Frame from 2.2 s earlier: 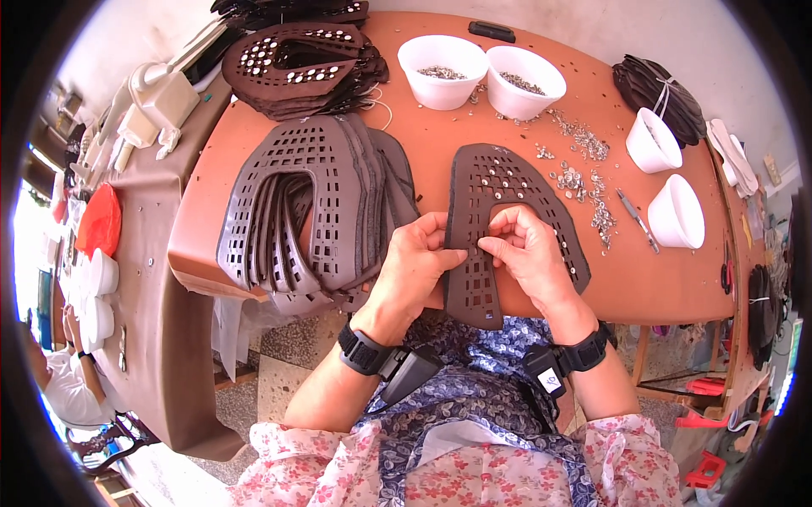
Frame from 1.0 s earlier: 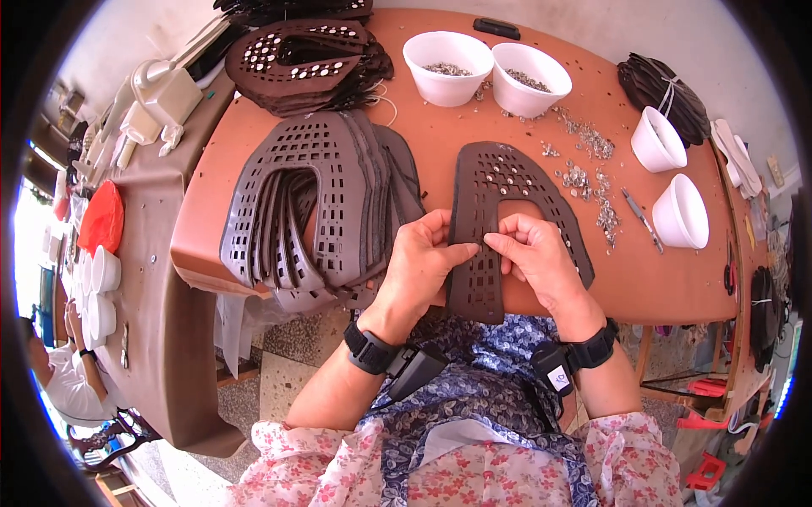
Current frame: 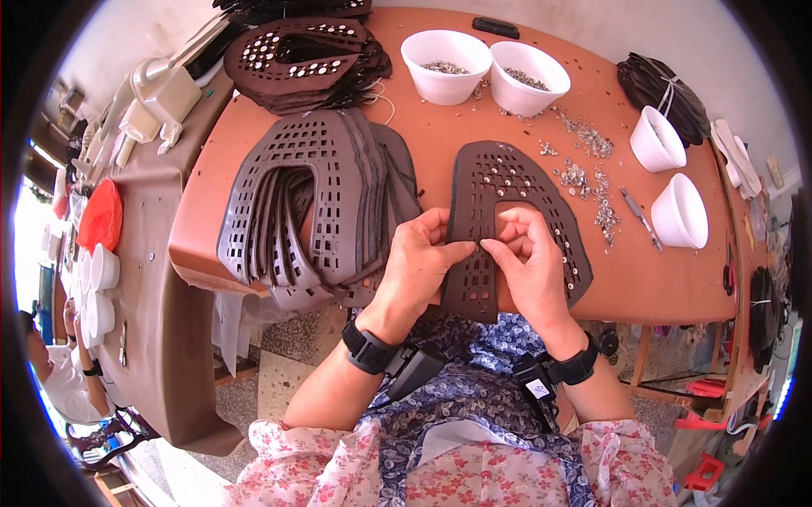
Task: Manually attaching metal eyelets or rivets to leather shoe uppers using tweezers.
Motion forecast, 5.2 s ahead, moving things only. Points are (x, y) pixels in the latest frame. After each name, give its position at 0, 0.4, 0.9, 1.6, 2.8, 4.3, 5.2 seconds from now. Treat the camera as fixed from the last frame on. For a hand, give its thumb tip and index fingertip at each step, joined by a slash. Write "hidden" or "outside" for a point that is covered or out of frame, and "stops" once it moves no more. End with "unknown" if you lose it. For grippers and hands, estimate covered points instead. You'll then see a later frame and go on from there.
small silver rivet: (480, 242) (483, 240) (477, 242) (471, 240) (461, 239) (463, 244) (477, 243)
left hand: (470, 243)/(470, 222) (471, 245)/(470, 222) (470, 245)/(470, 220) (458, 249)/(455, 213) (442, 249)/(435, 212) (445, 254)/(437, 216) (457, 266)/(446, 214)
right hand: (488, 241)/(500, 225) (490, 244)/(495, 245) (483, 235)/(490, 233) (596, 244)/(593, 244) (620, 247)/(619, 239) (613, 238)/(612, 236) (512, 264)/(518, 259)

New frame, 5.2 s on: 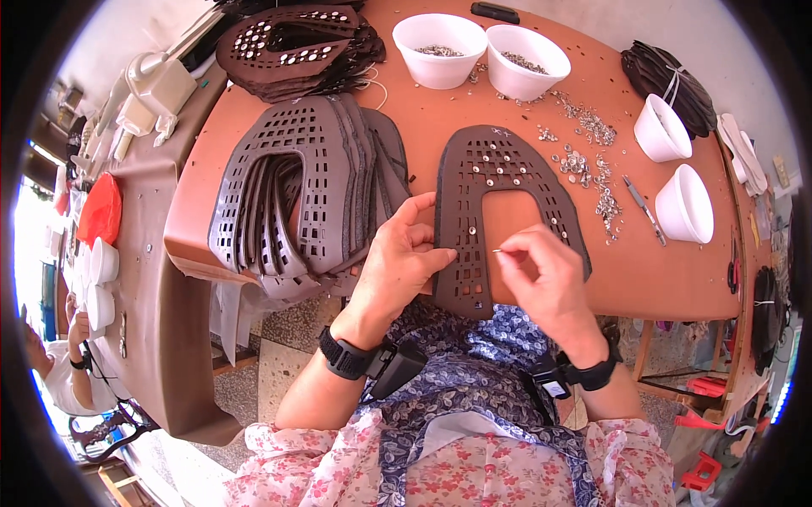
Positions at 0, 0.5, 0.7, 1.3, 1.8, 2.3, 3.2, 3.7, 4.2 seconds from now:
small silver rivet: (496, 251) (472, 253) (489, 249) (482, 254) (471, 254) (467, 255) (462, 252) (465, 246) (469, 240)
left hand: (450, 255)/(440, 201) (454, 258)/(442, 202) (456, 256)/(442, 200) (457, 256)/(450, 205) (456, 258)/(449, 203) (456, 260)/(448, 205) (458, 253)/(454, 214) (461, 255)/(460, 214) (469, 264)/(470, 227)
right hand: (508, 253)/(514, 248) (480, 259)/(485, 252) (494, 257)/(499, 249) (487, 261)/(495, 253) (476, 263)/(485, 255) (475, 262)/(486, 257) (469, 251)/(480, 244) (468, 252)/(472, 248) (490, 236)/(487, 235)

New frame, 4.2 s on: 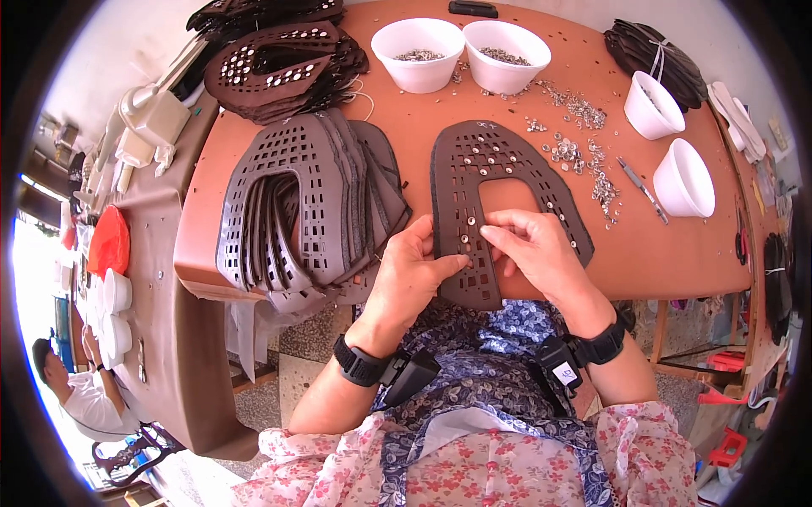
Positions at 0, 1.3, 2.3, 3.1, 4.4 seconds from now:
left hand: (467, 261)/(465, 225) (463, 239)/(469, 227) (450, 263)/(452, 225) stops
right hand: (484, 232)/(482, 231) (499, 248)/(500, 241) (624, 218)/(622, 212) (631, 229)/(631, 226) (628, 237)/(630, 236)

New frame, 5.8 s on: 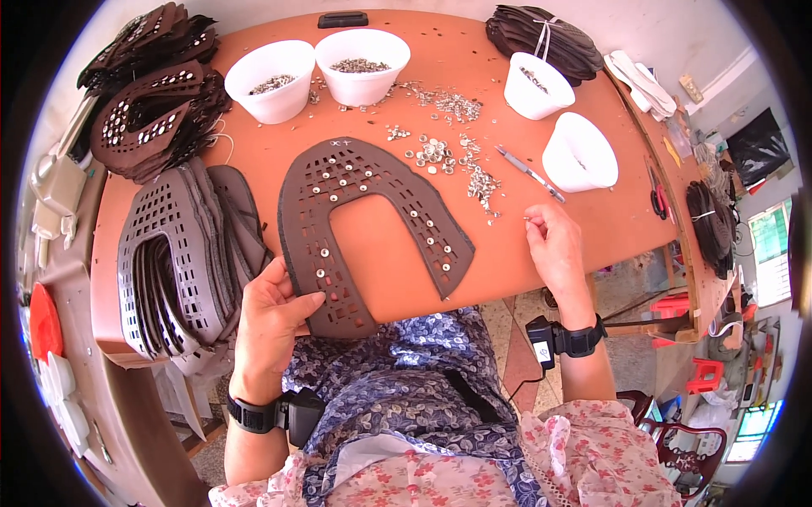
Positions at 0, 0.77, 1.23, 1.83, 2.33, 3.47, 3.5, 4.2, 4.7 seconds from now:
small silver rivet: hidden hidden hidden (531, 220) hidden (535, 223) (535, 224) (527, 222) (367, 295)
left hand: (322, 296)/(319, 254) (322, 296)/(320, 254) (321, 296)/(319, 253) (321, 296)/(316, 249) (321, 296)/(316, 249) (318, 295)/(315, 251) (319, 294)/(315, 251) (316, 296)/(310, 249) (339, 296)/(327, 247)
right hand: (532, 224)/(532, 214) (544, 222)/(545, 221) (533, 220)/(533, 218) (538, 224)/(538, 220) (545, 225)/(547, 226) (542, 225)/(543, 221) (542, 225)/(543, 221) (535, 226)/(538, 222) (379, 302)/(385, 293)

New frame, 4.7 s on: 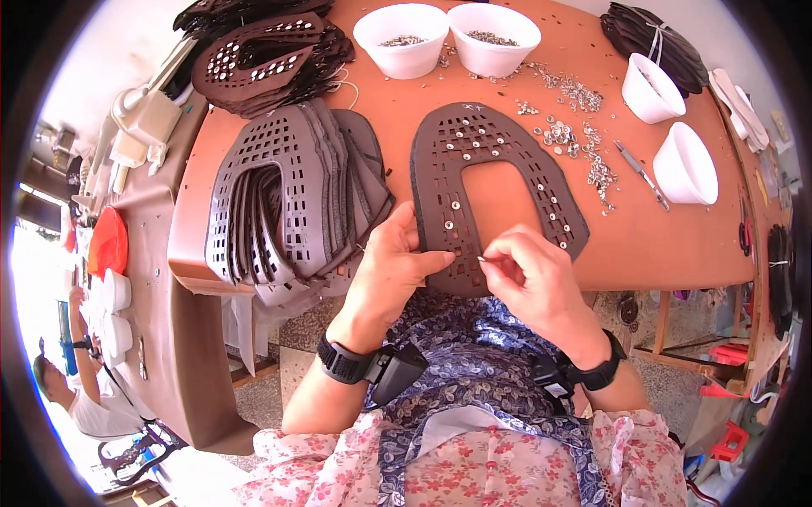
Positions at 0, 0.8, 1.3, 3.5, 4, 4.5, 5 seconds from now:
small silver rivet: (481, 259) (467, 246) (464, 246) (460, 237) stops
left hand: (452, 255)/(447, 205) (457, 260)/(462, 225) (456, 253)/(461, 221) (449, 248)/(450, 206) (441, 249)/(441, 207) stops
right hand: (491, 268)/(500, 260) (476, 248)/(485, 243) (474, 241)/(485, 238) unknown

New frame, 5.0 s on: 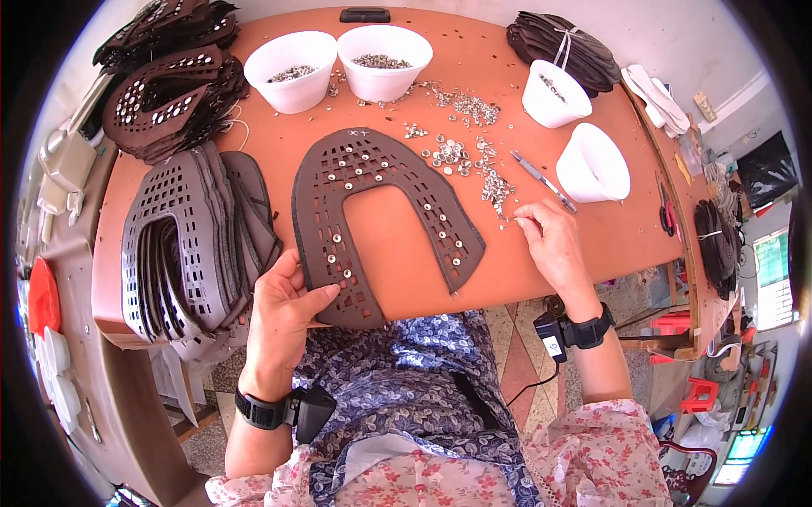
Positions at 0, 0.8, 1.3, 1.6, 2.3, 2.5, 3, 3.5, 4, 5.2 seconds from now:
small silver rivet: (336, 238) (346, 238) (349, 238) (350, 238) (354, 237) (358, 238) (357, 232) (359, 232) (361, 232) (357, 226)
small silver rivet: (331, 259) (343, 258) (347, 258) (346, 258) (351, 258) (355, 261) (354, 253) (355, 255) (356, 254) (353, 247)
small silver rivet: (515, 218) (499, 233) (368, 275) (373, 284) (356, 292) (354, 290) (353, 288) (351, 287) hidden (357, 284)
left hand: (335, 288)/(331, 245) (339, 296)/(338, 251) (341, 296)/(342, 259) (340, 293)/(339, 257) (343, 295)/(341, 257) (342, 294)/(338, 254) (347, 294)/(342, 260) (343, 289)/(334, 252) (344, 297)/(344, 268) (345, 293)/(349, 280)
right hand: (525, 219)/(523, 216) (500, 236)/(497, 236) (377, 278)/(377, 273) (381, 287)/(379, 283) (364, 297)/(369, 281) (361, 292)/(371, 268) (360, 283)/(373, 228) (355, 282)/(357, 252) (362, 283)/(363, 261) (362, 280)/(365, 260)

